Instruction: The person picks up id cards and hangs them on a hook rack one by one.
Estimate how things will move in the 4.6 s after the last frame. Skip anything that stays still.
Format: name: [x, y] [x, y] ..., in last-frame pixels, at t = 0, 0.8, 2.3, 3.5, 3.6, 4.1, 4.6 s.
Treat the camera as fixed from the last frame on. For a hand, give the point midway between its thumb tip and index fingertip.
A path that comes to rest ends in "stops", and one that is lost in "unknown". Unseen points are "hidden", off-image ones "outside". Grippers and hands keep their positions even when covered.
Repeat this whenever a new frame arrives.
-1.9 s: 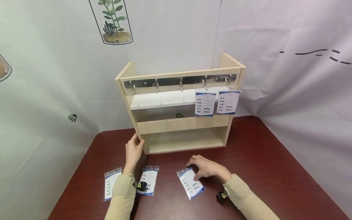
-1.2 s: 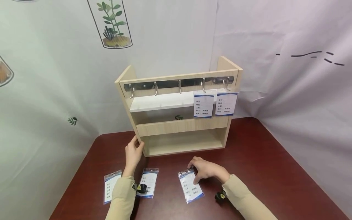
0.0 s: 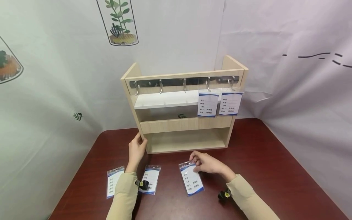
white and blue id card: [191, 178] [188, 167] [187, 112] [187, 107] stops
right hand: [190, 168] [188, 155] [194, 98] [191, 90] stops

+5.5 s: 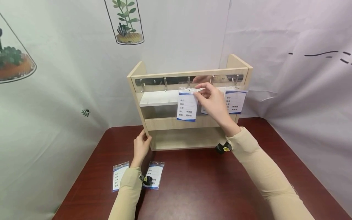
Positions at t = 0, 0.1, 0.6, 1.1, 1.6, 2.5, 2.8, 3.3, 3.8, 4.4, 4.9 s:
right hand: [193, 90] [193, 90] [193, 90] [193, 90] [198, 92] [229, 90] [238, 91] [251, 99] [252, 107] [242, 116] [236, 118]

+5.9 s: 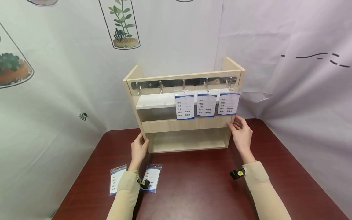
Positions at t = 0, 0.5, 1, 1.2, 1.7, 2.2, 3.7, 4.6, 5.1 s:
white and blue id card: [151, 178] [151, 178] [151, 178] [151, 178] [151, 178] [151, 178] [152, 178] [156, 157] [156, 142]
left hand: [143, 137] [143, 137] [142, 144] [142, 147] [144, 155] [147, 165] [146, 171] [146, 150] [145, 134]

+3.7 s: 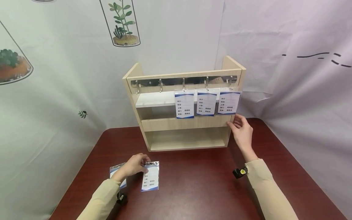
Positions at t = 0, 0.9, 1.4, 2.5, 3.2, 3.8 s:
white and blue id card: [151, 177] [155, 156] [155, 140] [155, 115] [159, 105] [162, 108]
left hand: [145, 169] [145, 149] [145, 133] [142, 103] [148, 92] [152, 91]

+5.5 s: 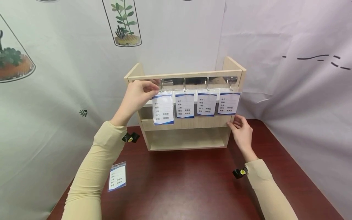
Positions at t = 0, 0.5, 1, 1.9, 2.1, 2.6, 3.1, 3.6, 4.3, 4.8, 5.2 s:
left hand: [154, 90] [155, 89] [155, 89] [156, 90] [154, 89] [149, 88] [136, 89] [117, 95] [103, 107] [102, 126] [101, 141]

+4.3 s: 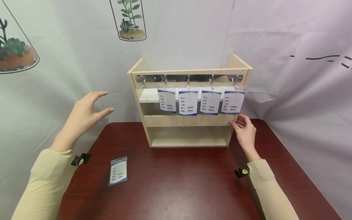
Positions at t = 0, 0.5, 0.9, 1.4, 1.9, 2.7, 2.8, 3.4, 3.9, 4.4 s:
white and blue id card: [118, 171] [118, 171] [118, 171] [118, 171] [118, 171] [119, 172] [118, 172] [120, 175] [122, 175] [124, 166]
left hand: [105, 101] [104, 120] [103, 135] [107, 149] [108, 159] [111, 165] [111, 165] [111, 167] [111, 166] [112, 157]

